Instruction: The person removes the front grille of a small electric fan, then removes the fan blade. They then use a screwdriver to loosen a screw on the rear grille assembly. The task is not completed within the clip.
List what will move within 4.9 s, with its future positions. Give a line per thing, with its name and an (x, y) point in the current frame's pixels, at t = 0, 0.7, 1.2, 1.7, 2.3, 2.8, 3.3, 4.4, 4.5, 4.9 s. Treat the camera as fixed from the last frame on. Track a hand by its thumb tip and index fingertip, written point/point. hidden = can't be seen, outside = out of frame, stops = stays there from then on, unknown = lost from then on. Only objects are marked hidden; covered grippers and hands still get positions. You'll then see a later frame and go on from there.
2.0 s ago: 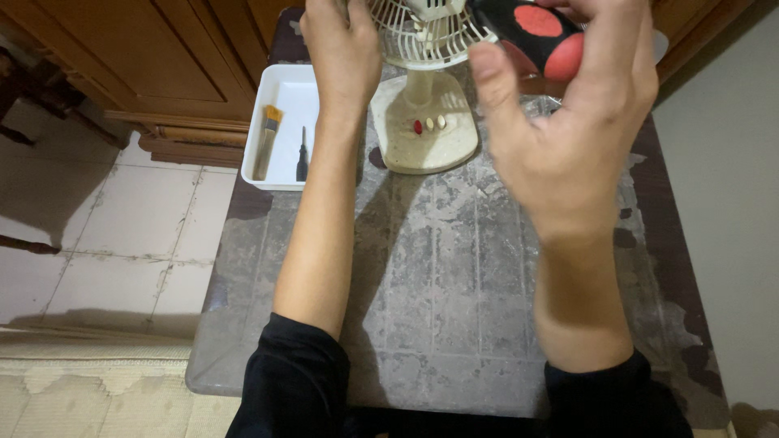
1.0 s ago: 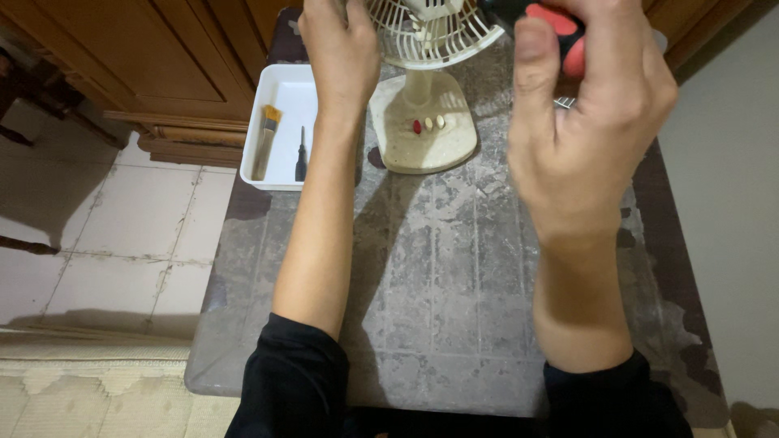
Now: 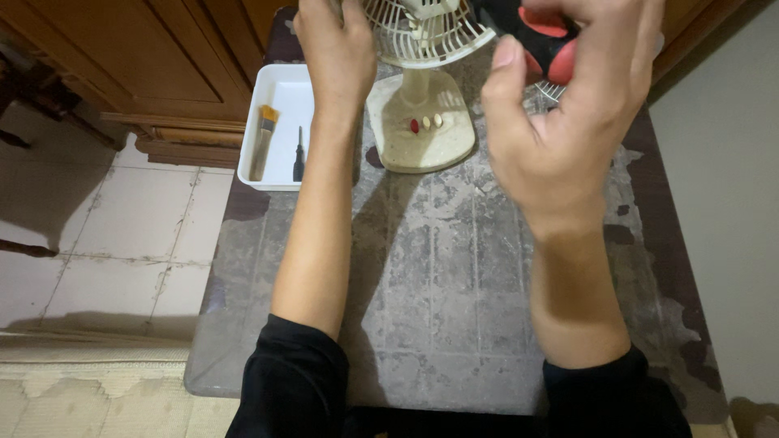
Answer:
red and black screwdriver: (521, 24) (523, 24) (513, 30) (527, 20) (527, 22) (512, 31) (523, 3) (526, 0) outside (533, 16)
right hand: (517, 60)/(544, 22) (526, 66)/(550, 30) (502, 56)/(548, 4) (518, 65)/(569, 12) (522, 63)/(553, 3) (513, 60)/(546, 18) (510, 36)/outside (526, 11)/outside (540, 14)/outside (522, 43)/(554, 6)

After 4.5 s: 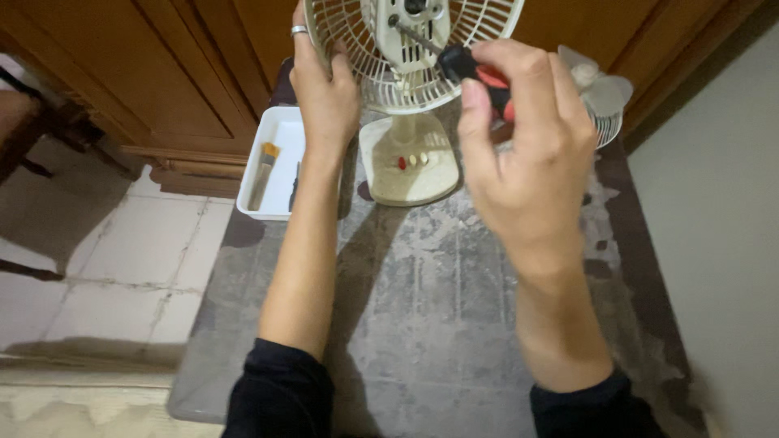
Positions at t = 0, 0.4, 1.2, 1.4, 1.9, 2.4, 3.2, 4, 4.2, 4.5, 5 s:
red and black screwdriver: (469, 71) (471, 84) (450, 75) (453, 68) (468, 55) (470, 65) (466, 72) (462, 88) (460, 91) (466, 90) (477, 84)
right hand: (477, 83)/(491, 57) (465, 105)/(486, 78) (439, 83)/(477, 55) (458, 66)/(484, 43) (464, 65)/(495, 35) (475, 82)/(506, 47) (472, 90)/(498, 56) (459, 105)/(487, 81) (447, 93)/(483, 84) (470, 94)/(491, 84) (474, 105)/(525, 63)

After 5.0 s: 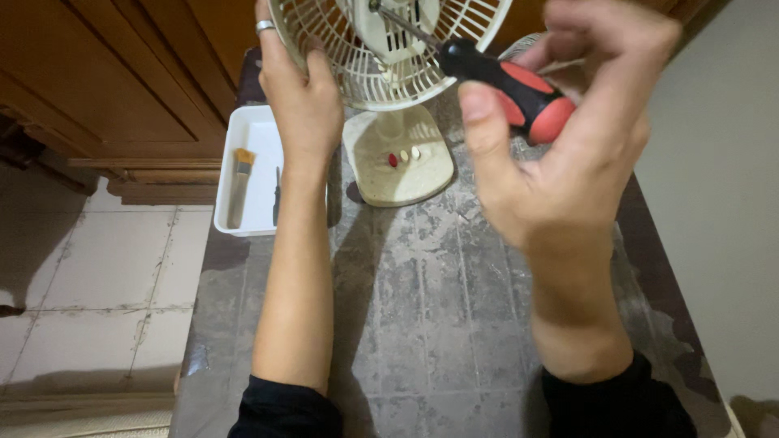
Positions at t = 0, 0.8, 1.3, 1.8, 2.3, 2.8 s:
red and black screwdriver: (494, 80) (488, 74) (488, 88) (481, 79) (480, 59) (478, 75)
left hand: (310, 47)/outside (310, 44)/(294, 19) (313, 42)/(297, 26) (316, 37)/(290, 24) (352, 42)/outside (388, 47)/outside
right hand: (490, 104)/(555, 51) (480, 100)/(522, 69) (483, 110)/(515, 68) (481, 102)/(520, 65) (463, 79)/(515, 45) (465, 90)/(506, 53)

